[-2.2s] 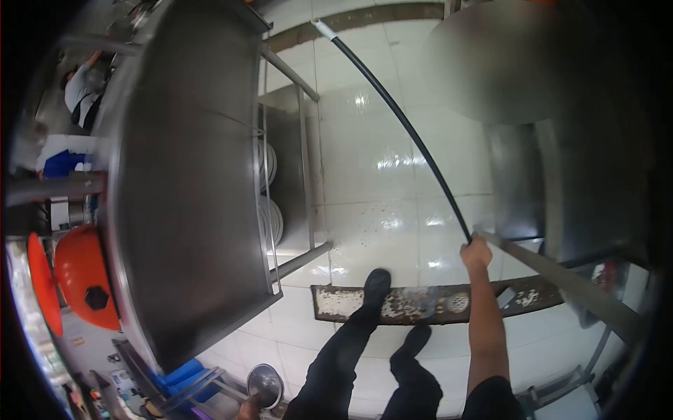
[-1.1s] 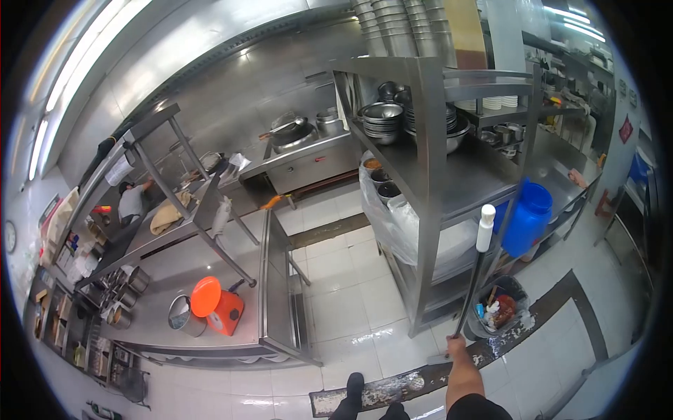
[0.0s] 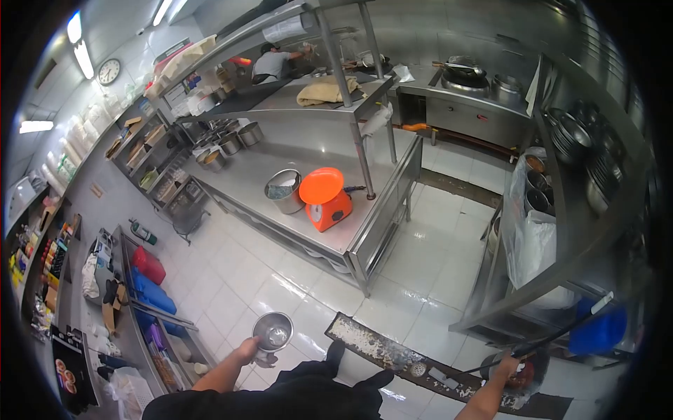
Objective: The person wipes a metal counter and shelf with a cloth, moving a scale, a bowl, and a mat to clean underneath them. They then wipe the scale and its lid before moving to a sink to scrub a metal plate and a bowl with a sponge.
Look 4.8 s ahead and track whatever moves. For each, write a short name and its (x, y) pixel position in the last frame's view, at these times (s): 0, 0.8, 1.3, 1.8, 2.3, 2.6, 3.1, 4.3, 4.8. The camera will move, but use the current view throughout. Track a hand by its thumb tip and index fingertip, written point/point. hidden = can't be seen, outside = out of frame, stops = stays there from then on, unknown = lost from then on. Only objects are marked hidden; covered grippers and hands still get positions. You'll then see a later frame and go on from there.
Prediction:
long black-handled floor squeegee: (545, 341) (519, 354) stops
steel mixing bowl: (272, 332) (255, 304) (232, 276) (231, 204) (247, 177) (245, 166) (245, 162) (240, 163) (239, 163)
white wiping cloth: (266, 359) (266, 333) (249, 306) (233, 241) (248, 216) (247, 207) (246, 194) (254, 185) (254, 184)
left hand: (261, 338)/(267, 344) (247, 312)/(258, 314) (226, 284)/(237, 285) (218, 206)/(227, 215) (237, 177)/(244, 188) (236, 164)/(244, 177) (235, 161)/(246, 169) (227, 160)/(235, 166) (228, 159)/(237, 165)
right hand: (510, 349)/(514, 354) (330, 280)/(347, 268) (274, 161)/(280, 151) (250, 199)/(254, 195) (253, 172)/(257, 174) (248, 162)/(253, 163) (243, 169)/(248, 173) (284, 196)/(285, 198) (285, 179)/(292, 178)

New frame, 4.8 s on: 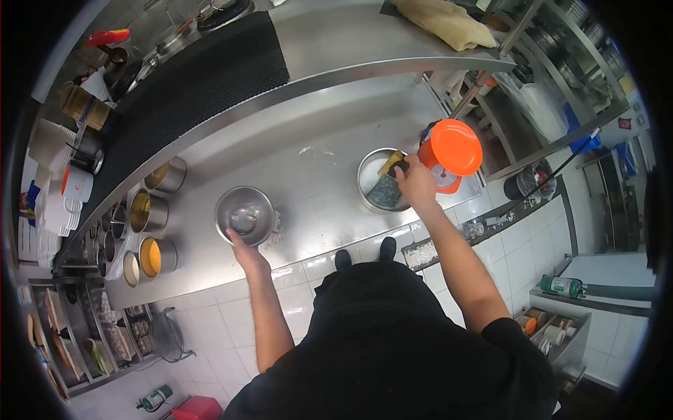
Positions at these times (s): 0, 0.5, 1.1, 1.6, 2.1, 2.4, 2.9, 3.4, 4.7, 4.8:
steel mixing bowl: (245, 216) (265, 206) (343, 214) (423, 217) (514, 195) (543, 190) (550, 189) (495, 243) (396, 175) (395, 176)
white wiping cloth: (276, 224) (268, 223) (259, 222) stops
yellow and black scouring sponge: (394, 164) (403, 159) (398, 169) (443, 167) (529, 172) (554, 179) (558, 178) (518, 180) hidden hidden
left hand: (226, 230)/(233, 224) (243, 217)/(252, 213) (330, 227)/(325, 214) (415, 221)/(410, 208) (508, 183)/(505, 185) (541, 177)/(536, 183) (550, 182)/(540, 189) (491, 257)/(488, 248) (377, 181)/(370, 191) (376, 182)/(366, 189)
right hand: (400, 169)/(409, 161) (417, 157)/(422, 157) (427, 169)/(422, 170) (484, 171)/(474, 167) (552, 180)/(548, 176) (571, 186)/(569, 185) (574, 179)/(572, 178) (545, 182)/(539, 180) (431, 197)/(431, 200) (429, 192)/(429, 195)

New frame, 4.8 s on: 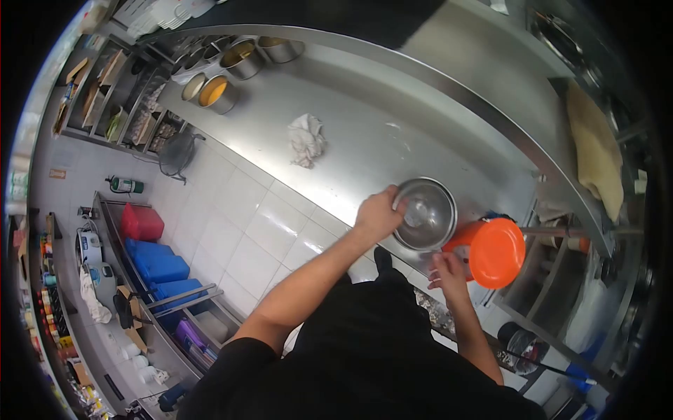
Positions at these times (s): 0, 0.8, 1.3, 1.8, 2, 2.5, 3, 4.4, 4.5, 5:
steel mixing bowl: (424, 214) (369, 200) (231, 201) (228, 205) (235, 203) (241, 206) (244, 202) (244, 225) (234, 232) (237, 166)
white wiping cloth: (307, 140) (307, 140) (298, 134) (330, 110) (389, 62) (386, 31) (288, 79) (280, 226) (313, 244) (435, 384)
steel pot of soapy water: (425, 218) (372, 195) (230, 193) (229, 198) (238, 199) (246, 203) (244, 198) (247, 221) (237, 229) (249, 177)
left hand: (405, 201)/(393, 197) (340, 189)/(337, 185) (213, 210)/(211, 202) (217, 214)/(212, 211) (225, 213)/(221, 211) (233, 214)/(231, 212) (235, 212)/(231, 212) (228, 230)/(223, 228) (218, 238)/(215, 233) (221, 184)/(225, 174)
right hand: (436, 256)/(434, 259) (436, 212)/(413, 215) (284, 136)/(293, 115) (317, 99)/(325, 87) (370, 59)/(376, 50) (374, 27)/(380, 23) (282, 79)/(276, 69) (279, 216)/(275, 206) (319, 231)/(316, 219) (445, 405)/(447, 383)

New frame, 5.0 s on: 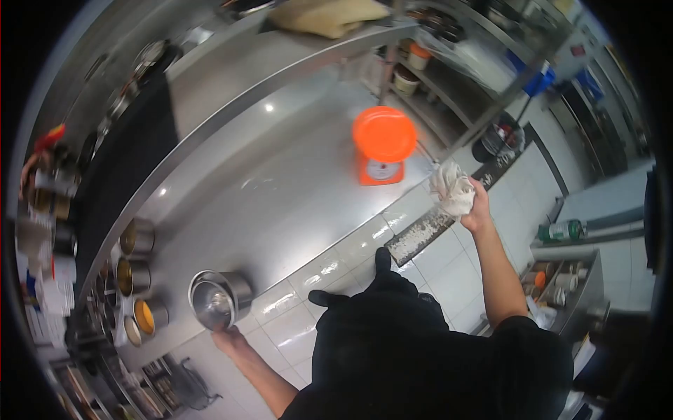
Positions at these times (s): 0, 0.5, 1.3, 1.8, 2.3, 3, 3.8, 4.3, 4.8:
steel mixing bowl: (213, 304) (205, 275) stops
white wiping cloth: (452, 189) (547, 165) (456, 128) (379, 137) (391, 139) stops
steel pot of soapy water: (226, 296) (223, 271) stops
folded beige towel: (328, 16) (328, 16) (328, 16) (328, 16) (328, 16) (307, 18) hidden hidden (598, 60)
left hand: (220, 320)/(214, 315) (210, 286)/(205, 284) (370, 120)/(370, 128) (352, 125)/(360, 129) (366, 88)/(352, 83) outside unknown
right hand: (470, 178)/(449, 175) (551, 164)/(556, 159) (462, 118)/(468, 110) (387, 148)/(376, 138) (376, 39)/(375, 11) (371, 57)/(371, 9) unknown

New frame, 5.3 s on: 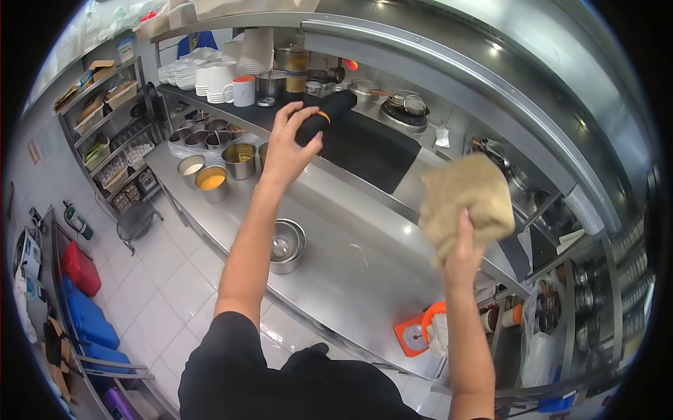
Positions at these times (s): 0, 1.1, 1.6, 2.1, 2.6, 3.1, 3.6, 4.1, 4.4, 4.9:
folded beige towel: (467, 207) (346, 128) (347, 129) (344, 124) (337, 126) stops
black roll with orange band: (325, 117) (285, 105) (271, 111) (294, 108) (299, 109) (305, 111) stops
broken black slate mat: (515, 252) (515, 252) (515, 252) (515, 252) (515, 252) (499, 223) (483, 258) (479, 256) (479, 272) (482, 288)
left hand: (318, 139)/(316, 113) (277, 117)/(281, 100) (269, 121)/(271, 104) (291, 120)/(291, 101) (293, 124)/(309, 116) (349, 157)/(371, 133) (454, 252)/(483, 223) (465, 249)/(455, 229) (473, 264)/(463, 238) (473, 305)/(481, 272)
right hand: (465, 221)/(465, 204) (340, 143)/(345, 124) (345, 145)/(348, 126) (341, 136)/(346, 121) (325, 146)/(337, 120) (494, 246)/(515, 238) (517, 302)/(521, 277) (508, 310)/(516, 286) (511, 323)/(533, 318) (507, 331)/(510, 322)

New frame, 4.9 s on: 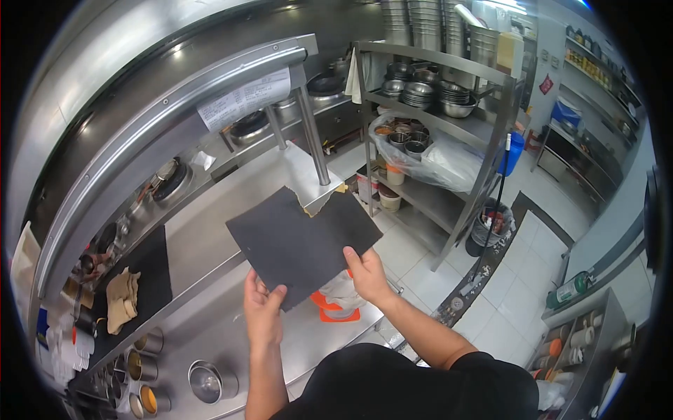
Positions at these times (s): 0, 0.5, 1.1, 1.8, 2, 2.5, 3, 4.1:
broken black slate mat: (301, 241) (321, 246) (502, 273) (501, 156) (481, 79) (450, 20) (410, 28) hidden
left hand: (286, 288)/(261, 259) (319, 283)/(306, 257) (424, 293)/(422, 268) (417, 272)/(413, 261) (397, 249)/(397, 238) (384, 228)/(377, 221) (399, 222)/(386, 221) (387, 341)/(369, 335)
right hand: (350, 248)/(343, 237) (378, 272)/(373, 242) (517, 292)/(523, 282) (520, 168)/(520, 157) (508, 89)/(510, 80) (464, 14)/(463, 8) (423, 21)/(421, 19) (381, 230)/(370, 217)

